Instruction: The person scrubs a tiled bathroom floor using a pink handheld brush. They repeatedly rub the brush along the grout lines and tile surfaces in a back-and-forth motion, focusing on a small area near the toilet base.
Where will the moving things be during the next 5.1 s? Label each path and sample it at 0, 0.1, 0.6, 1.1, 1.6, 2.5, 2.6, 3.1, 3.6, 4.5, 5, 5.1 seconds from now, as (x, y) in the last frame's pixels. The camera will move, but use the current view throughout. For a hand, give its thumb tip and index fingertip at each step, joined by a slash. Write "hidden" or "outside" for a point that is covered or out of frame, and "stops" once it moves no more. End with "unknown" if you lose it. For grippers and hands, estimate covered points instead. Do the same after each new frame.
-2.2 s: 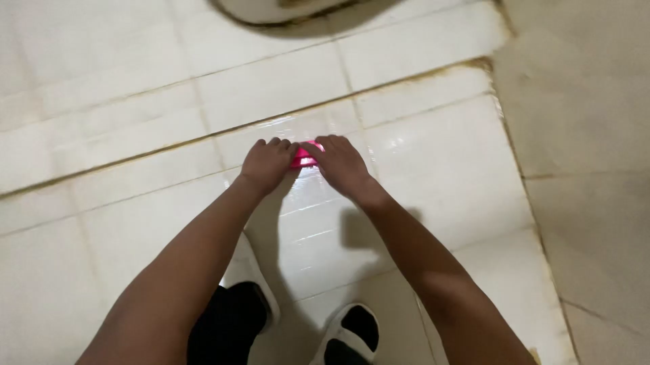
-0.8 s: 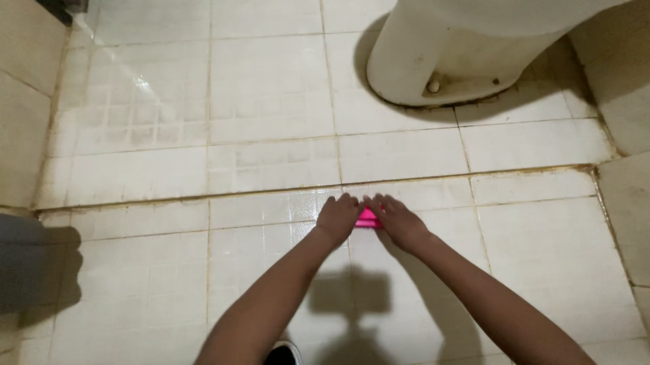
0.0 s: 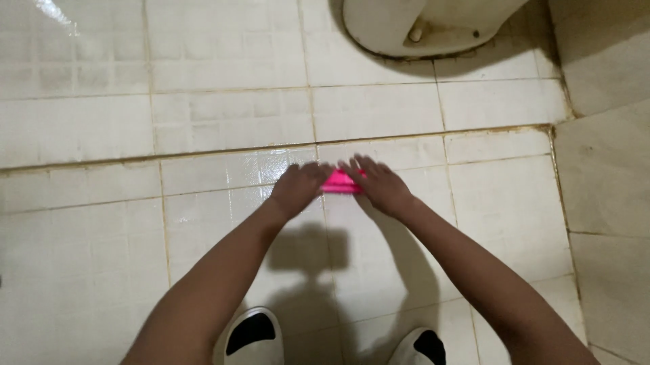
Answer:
pink scrub brush: (338, 179) (339, 167) (341, 175) (342, 190) (343, 201) (351, 204) (348, 216) (348, 207) (349, 200) (355, 164) (353, 183) (353, 174)
left hand: (321, 196)/(331, 172) (320, 180)/(331, 153) (324, 190)/(333, 165) (327, 203)/(332, 179) (325, 215)/(337, 190) (332, 216)/(345, 189) (328, 228)/(340, 205) (332, 217)/(343, 191) (332, 210)/(343, 187) (339, 178)/(349, 154) (335, 195)/(346, 172) (338, 187)/(348, 163)
right hand: (365, 190)/(343, 163) (366, 181)/(343, 148) (363, 186)/(343, 156) (361, 202)/(344, 172) (364, 210)/(344, 184) (368, 217)/(355, 188) (371, 228)/(350, 202) (369, 215)/(350, 191) (365, 207)/(352, 184) (370, 176)/(358, 147) (366, 193)/(355, 168) (368, 181)/(356, 156)

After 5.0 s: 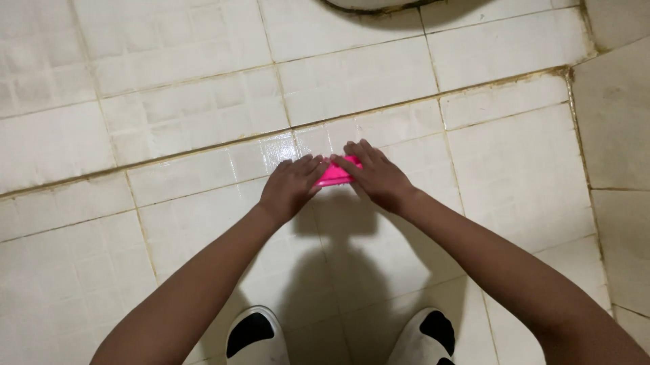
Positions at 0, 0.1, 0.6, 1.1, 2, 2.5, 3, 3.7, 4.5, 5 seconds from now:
pink scrub brush: (336, 171) (335, 161) (331, 186) (337, 188) (341, 165) (342, 185) (340, 196) (344, 180) (345, 171) (348, 167)
left hand: (318, 187)/(326, 160) (321, 178)/(328, 150) (316, 201)/(323, 175) (319, 203)/(326, 178) (323, 184)/(332, 155) (326, 203)/(334, 175) (323, 210)/(331, 185) (327, 196)/(337, 170) (326, 187)/(334, 159) (329, 186)/(340, 154)
right hand: (352, 181)/(336, 155) (353, 167)/(336, 141) (350, 192)/(331, 170) (358, 195)/(338, 172) (360, 173)/(343, 146) (360, 197)/(344, 169) (360, 205)/(341, 180) (364, 189)/(347, 161) (368, 178)/(347, 151) (370, 173)/(351, 146)

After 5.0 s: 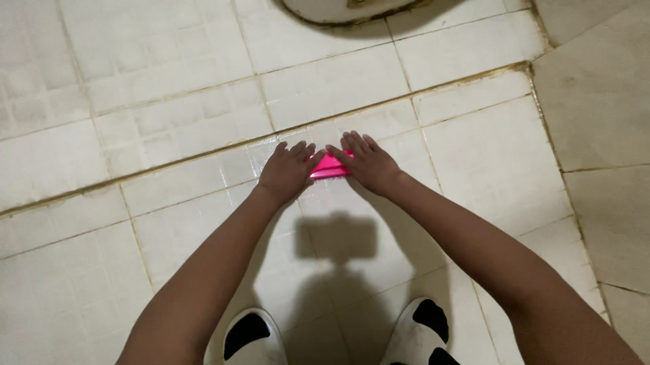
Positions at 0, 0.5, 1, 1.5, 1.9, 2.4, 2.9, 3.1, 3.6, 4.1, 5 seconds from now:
pink scrub brush: (329, 164) (329, 172) (330, 182) (327, 197) (316, 158) (317, 171) (319, 200) (321, 191) (322, 172) (330, 204) (329, 195)
left hand: (313, 183)/(321, 152) (312, 193)/(323, 160) (311, 199)/(319, 176) (304, 214)/(316, 193) (298, 170)/(302, 150) (296, 187)/(305, 168) (300, 217)/(308, 193) (304, 209)/(311, 186) (306, 184)/(306, 169) (313, 225)/(322, 199) (311, 212)/(318, 190)
right hand: (351, 169)/(331, 145) (348, 179)/(330, 154) (346, 194)/(330, 167) (344, 209)/(328, 187) (338, 169)/(316, 144) (335, 182)/(317, 157) (343, 209)/(319, 188) (343, 198)/(321, 179) (340, 181)/(320, 158) (355, 207)/(335, 188) (350, 200)/(334, 180)

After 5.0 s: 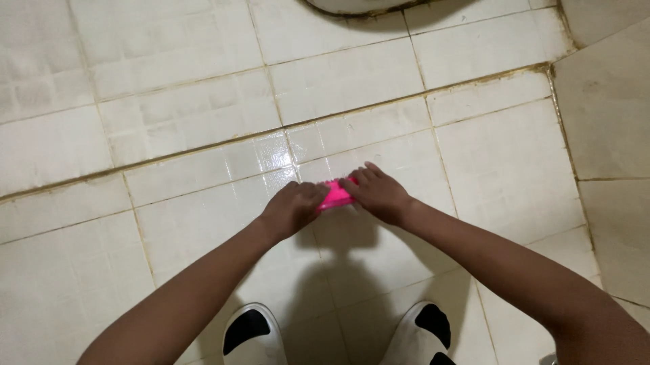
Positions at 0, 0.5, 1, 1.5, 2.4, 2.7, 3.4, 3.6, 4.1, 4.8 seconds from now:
pink scrub brush: (337, 195) (333, 154) (336, 161) (319, 180) (288, 192) (273, 151) (292, 165) (301, 154) (338, 179) (401, 179)
left hand: (318, 211)/(326, 188) (312, 169)/(322, 147) (316, 172)/(324, 155) (300, 196)/(306, 173) (269, 208)/(276, 183) (258, 170)/(260, 148) (278, 180)/(280, 160) (282, 167)/(286, 147) (317, 195)/(327, 174) (381, 180)/(389, 171)
right hand: (358, 200)/(343, 179) (352, 163)/(341, 136) (356, 170)/(347, 146) (345, 191)/(330, 165) (314, 200)/(296, 176) (296, 161)/(283, 133) (313, 172)/(301, 144) (324, 164)/(308, 132) (356, 191)/(349, 164) (414, 193)/(414, 168)

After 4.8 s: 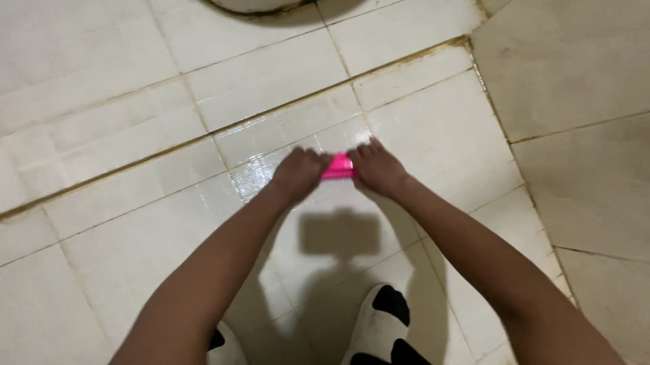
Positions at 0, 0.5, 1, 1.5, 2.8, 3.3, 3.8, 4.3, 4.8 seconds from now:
pink scrub brush: (339, 166) (248, 185) (112, 262) (139, 245) (101, 244) (93, 284) (81, 249) (85, 285) (69, 244)
left hand: (318, 170)/(326, 160) (229, 205)/(233, 185) (107, 295)/(93, 272) (129, 277)/(122, 252) (103, 228)/(102, 213) (90, 285)/(84, 267) (77, 248)/(70, 234) (86, 284)/(79, 267) (71, 242)/(56, 225)
right hand: (356, 178)/(351, 154) (274, 190)/(255, 167) (141, 253)/(110, 240) (167, 238)/(138, 224) (122, 234)/(118, 212) (110, 273)/(102, 256) (96, 233)/(89, 223) (101, 270)/(90, 259) (80, 230)/(68, 218)

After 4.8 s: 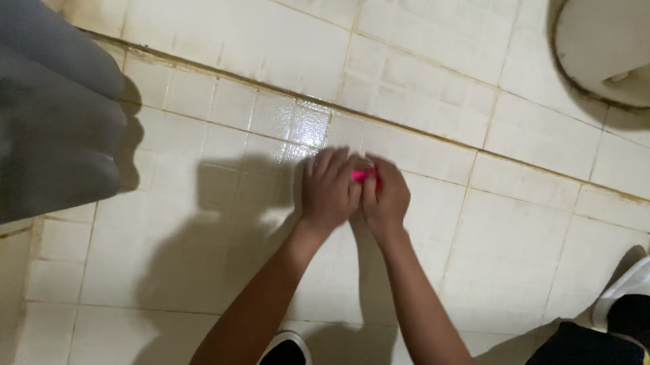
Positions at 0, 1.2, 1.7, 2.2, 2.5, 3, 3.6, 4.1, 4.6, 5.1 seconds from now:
pink scrub brush: (349, 177) (361, 152) (362, 165) (361, 187) (361, 152) (367, 152) (360, 165) (353, 186) (349, 161) (346, 144)
left hand: (355, 178)/(352, 153) (367, 150)/(365, 127) (369, 163)/(365, 142) (367, 188)/(366, 165) (370, 149)/(366, 127) (374, 149)/(370, 128) (368, 162)/(364, 140) (357, 183)/(354, 157) (358, 157)/(352, 123) (355, 141)/(347, 108)
right hand: (372, 175)/(369, 157) (386, 147)/(382, 128) (385, 161)/(382, 143) (384, 188)/(380, 167) (386, 148)/(383, 130) (392, 145)/(393, 124) (384, 160)/(383, 137) (375, 183)/(370, 157) (372, 157)/(375, 130) (370, 139)/(373, 110)

